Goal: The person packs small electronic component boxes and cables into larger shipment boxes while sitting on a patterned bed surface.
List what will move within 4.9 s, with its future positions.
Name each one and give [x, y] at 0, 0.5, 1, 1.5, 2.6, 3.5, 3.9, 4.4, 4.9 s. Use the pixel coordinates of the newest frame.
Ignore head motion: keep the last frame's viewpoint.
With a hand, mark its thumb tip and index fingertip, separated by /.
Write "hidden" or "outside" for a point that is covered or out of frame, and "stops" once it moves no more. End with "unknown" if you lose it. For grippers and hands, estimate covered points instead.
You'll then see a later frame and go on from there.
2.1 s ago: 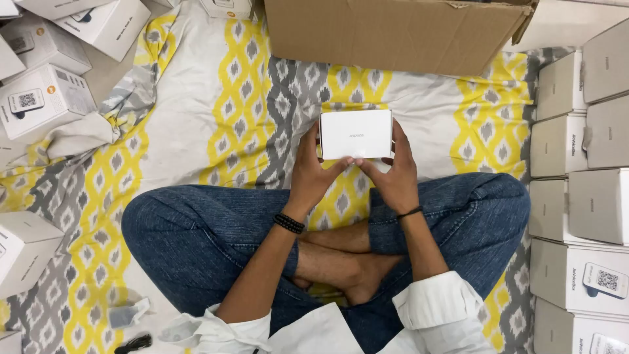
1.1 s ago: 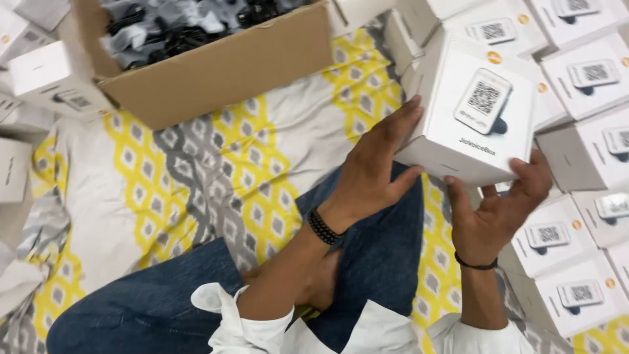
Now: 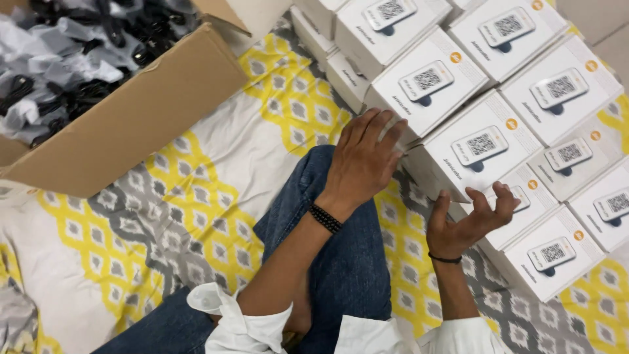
white JioVoiceBox carton: outside outside outside outside outside [194, 223] [176, 221] [158, 228] [149, 249]
left hand: [398, 153]/[403, 121] [110, 226]/[90, 209] outside outside outside [120, 193]/[163, 189] [144, 230]/[143, 230] [216, 267]/[194, 246] [222, 258]/[197, 237]
right hand: [447, 191]/[469, 191] [144, 223]/[131, 208] outside outside outside [224, 258]/[190, 254] [210, 250]/[185, 246] [186, 252]/[171, 247] [116, 238]/[95, 236]

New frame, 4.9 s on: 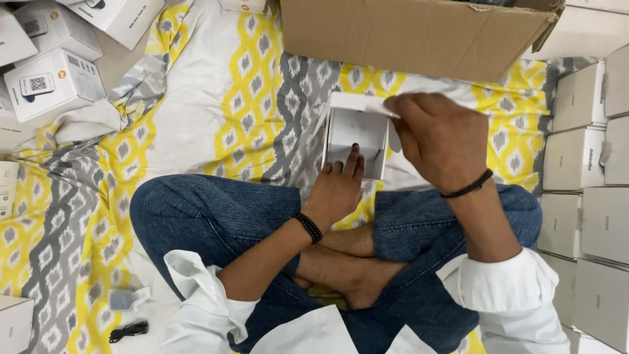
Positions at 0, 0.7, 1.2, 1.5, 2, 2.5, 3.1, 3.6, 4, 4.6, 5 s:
white JioVoiceBox carton: [356, 141] [342, 153] [346, 152] [344, 155] [351, 153] stops
white cardboard insert: [358, 131] [350, 142] [352, 137] [278, 75] [245, 109] [243, 91] stops
coiled black USB cable: hidden hidden hidden hidden hidden hidden outside outside outside [458, 13] [339, 116]
power adapter in translucent wrapper: hidden hidden hidden hidden hidden hidden hidden hidden hidden outside [304, 108]
left hand: [359, 190]/[357, 157] [341, 177]/[344, 134] [339, 169]/[351, 128] [280, 106]/[251, 58] [274, 61]/[265, 29] outside [463, 18]/[464, 18] outside outside [366, 9]/outside [312, 118]/[311, 103]
right hand: [398, 120]/[389, 105] [356, 103]/[388, 58] [390, 105]/[379, 104] [373, 121]/[374, 111] [373, 135]/[382, 114] [442, 46]/[447, 35] [485, 18]/[472, 18] [499, 19]/[492, 19] [494, 22]/[486, 22] [422, 63]/[423, 51] [356, 142]/[348, 133]

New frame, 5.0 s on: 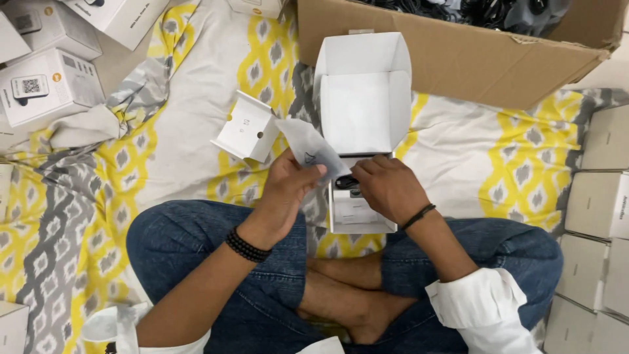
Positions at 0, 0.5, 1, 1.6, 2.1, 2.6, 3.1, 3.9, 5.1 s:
white JioVoiceBox carton: [361, 189] [361, 189] [361, 189] [361, 189] [358, 181] [361, 181] [362, 178] [364, 174] [358, 174]
coiled black USB cable: [352, 181] hidden hidden [361, 167] stops
power adapter in translucent wrapper: [313, 154] [339, 183] [341, 189] [356, 189] [369, 198] [360, 176] [363, 170] [362, 167] [350, 163]
left hand: [321, 168]/[320, 147] [338, 174]/[338, 170] [329, 176]/[326, 162] [353, 192]/[354, 175] [336, 180]/[341, 171] [337, 163]/[351, 147] [341, 163]/[345, 159] [343, 161]/[342, 163] [239, 152]/[218, 135]
right hand: [365, 184]/[358, 174] [344, 203]/[346, 183] [348, 200]/[345, 185] [345, 203]/[367, 174] [359, 207]/[380, 190] [347, 185]/[368, 177] [350, 176]/[371, 172] [363, 178]/[371, 173] [264, 109]/[265, 92]

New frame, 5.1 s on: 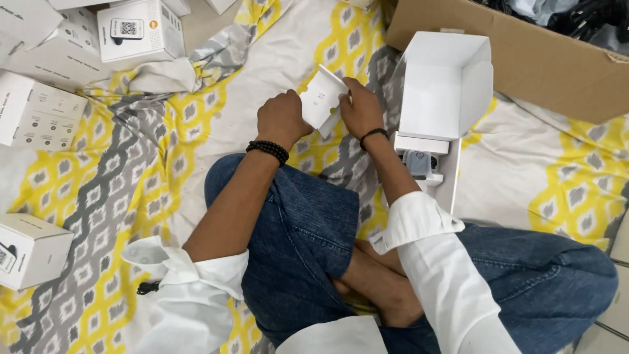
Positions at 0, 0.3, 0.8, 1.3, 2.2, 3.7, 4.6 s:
white cardboard insert: [321, 99] [361, 122] [450, 184] [441, 172] [435, 172] [429, 178] [426, 176]
left hand: [309, 133]/[291, 113] [330, 151]/[313, 99] [418, 203]/[424, 151] [405, 194]/[410, 146] [408, 198]/[406, 145] [404, 194]/[411, 177] [404, 169]/[405, 155]
right hand: [342, 94]/[345, 78] [389, 141]/[403, 117] [476, 195]/[487, 195] [458, 193]/[475, 184] [453, 203]/[468, 181] [450, 206]/[458, 176] [417, 202]/[411, 171]

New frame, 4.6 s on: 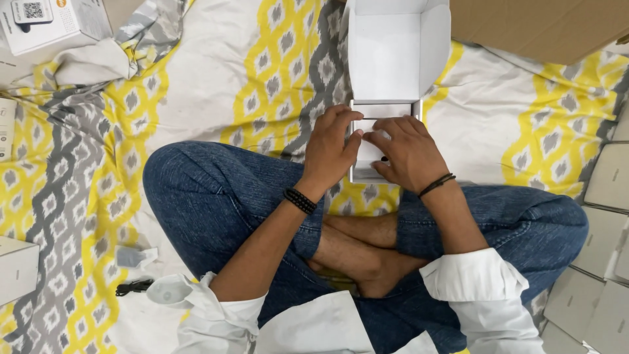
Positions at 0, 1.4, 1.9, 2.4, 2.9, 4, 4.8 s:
white JioVoiceBox carton: [385, 139] [390, 140] [386, 139] [389, 140] [388, 142] [399, 136] [407, 158]
white cardboard insert: [381, 138] [397, 132] [390, 128] [393, 126] [392, 130] hidden hidden
left hand: [359, 133]/[359, 118] [378, 147]/[385, 140] [384, 143]/[404, 125] [389, 150]/[409, 132] [376, 147]/[396, 126] [361, 145]/[354, 136] [381, 154]/[386, 136]
right hand: [378, 166]/[367, 134] [413, 164]/[440, 120] [412, 169]/[429, 126] [411, 172]/[431, 129] [409, 175]/[432, 135] [429, 144]/[440, 135] [437, 178]/[449, 141]

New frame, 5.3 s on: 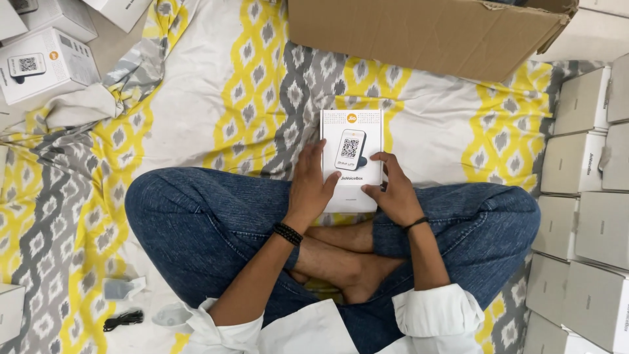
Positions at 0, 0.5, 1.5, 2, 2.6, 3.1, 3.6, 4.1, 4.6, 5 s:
white JioVoiceBox carton: [352, 157] [348, 151] [350, 129] [352, 125] outside outside outside outside hidden hidden
left hand: [338, 173]/[321, 142] [320, 156]/[324, 128] [327, 139]/[323, 110] [328, 141]/[311, 109] [569, 191]/outside outside outside outside [262, 79]/[262, 49] [81, 101]/[51, 89]
right hand: [363, 188]/[372, 160] [401, 163]/[403, 130] [397, 139]/[397, 109] [378, 138]/[393, 110] [607, 238]/outside outside outside outside [303, 114]/[309, 83] [145, 131]/[131, 105]

